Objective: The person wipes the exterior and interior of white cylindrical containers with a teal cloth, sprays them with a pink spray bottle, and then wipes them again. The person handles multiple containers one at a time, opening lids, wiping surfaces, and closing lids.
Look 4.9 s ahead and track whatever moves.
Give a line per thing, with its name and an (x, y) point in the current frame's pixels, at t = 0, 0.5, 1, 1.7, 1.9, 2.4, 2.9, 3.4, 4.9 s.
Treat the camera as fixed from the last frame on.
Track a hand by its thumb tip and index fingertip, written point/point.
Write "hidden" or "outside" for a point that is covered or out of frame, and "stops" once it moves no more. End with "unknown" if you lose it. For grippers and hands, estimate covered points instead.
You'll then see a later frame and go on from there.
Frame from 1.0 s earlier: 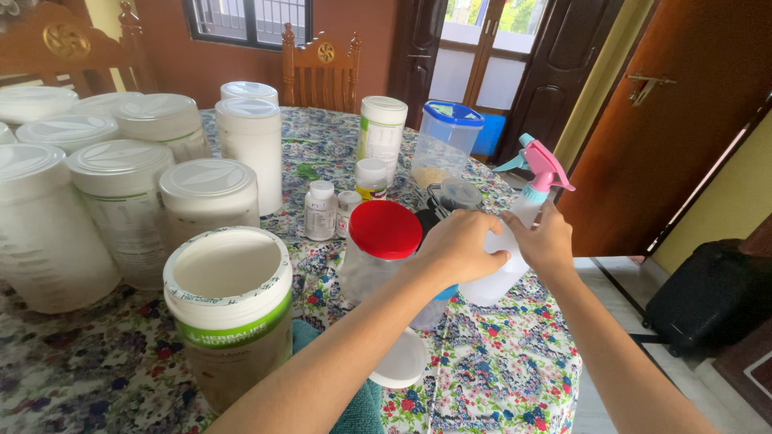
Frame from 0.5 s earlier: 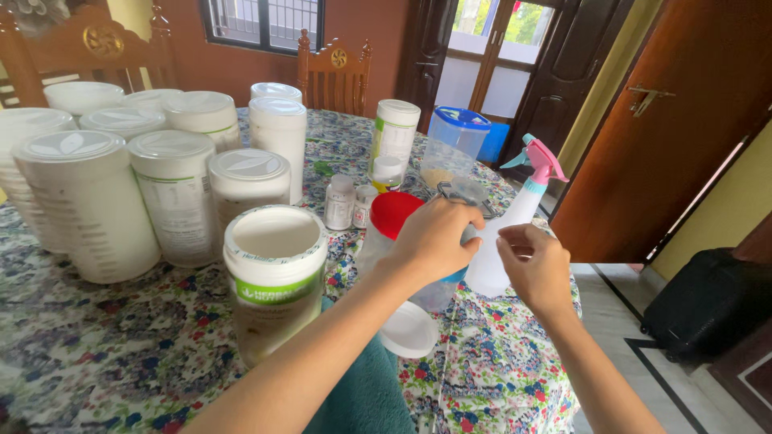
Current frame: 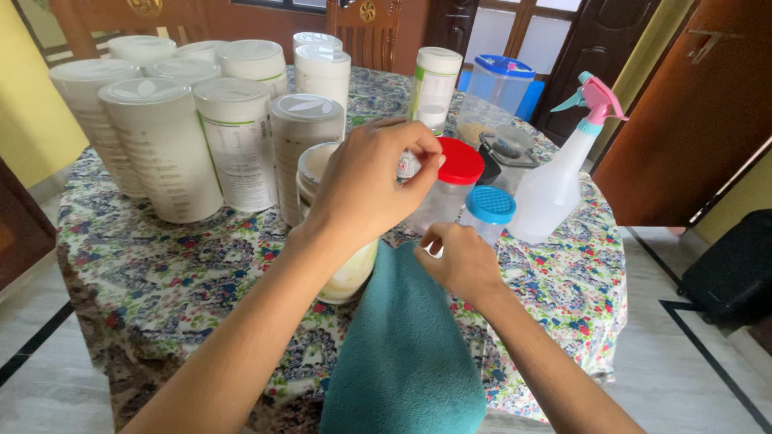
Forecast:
teal cloth: (404, 350) (427, 371) (431, 358) (438, 338) (442, 330) (452, 326) (424, 320) (465, 325) (445, 305)
open white Herbalife ShakeMate container: (338, 241) (338, 241) (338, 241) (338, 241) (338, 241) (338, 241) (344, 220) (351, 229) (345, 227)
left hand: (442, 162)/(436, 154) (430, 332)/(411, 311) (430, 304)/(410, 265) (418, 229)/(421, 209) (410, 228)/(412, 211) (422, 281)/(399, 228) (340, 268)/(312, 197) (323, 226)/(346, 223) (315, 230)/(341, 223)
right hand: (419, 253)/(429, 250) (441, 281)/(426, 265) (438, 264)/(426, 240) (433, 244)/(437, 213) (475, 241)/(477, 214) (476, 191)/(470, 178) (448, 221)/(424, 216) (338, 275)/(356, 218) (320, 257)/(340, 209)

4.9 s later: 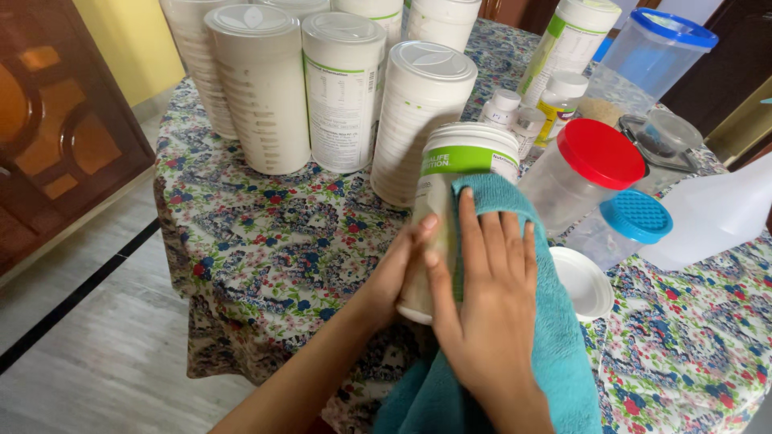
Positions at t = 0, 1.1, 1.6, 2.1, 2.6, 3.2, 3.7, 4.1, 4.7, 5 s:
teal cloth: (537, 319) (548, 321) (549, 343) (549, 336) (544, 317) (546, 315) (543, 344) (495, 365) (545, 347) (542, 351)
open white Herbalife ShakeMate container: (456, 217) (458, 221) (457, 227) (457, 229) (453, 223) (450, 221) (458, 214) (452, 229) (484, 224) (488, 231)
left hand: (426, 218)/(450, 211) (426, 218)/(460, 221) (422, 221)/(459, 219) (426, 220)/(458, 221) (422, 225)/(457, 223) (416, 216)/(458, 223) (428, 216)/(464, 219) (424, 228)/(430, 216) (489, 284)/(425, 196) (498, 243)/(423, 147)
right hand: (438, 260)/(474, 203) (428, 262)/(479, 203) (424, 284)/(490, 225) (463, 240)/(518, 196) (452, 190)/(517, 145) (425, 210)/(486, 153) (404, 265)/(469, 204) (490, 197)/(512, 171) (644, 244)/(641, 229) (622, 235)/(638, 208)

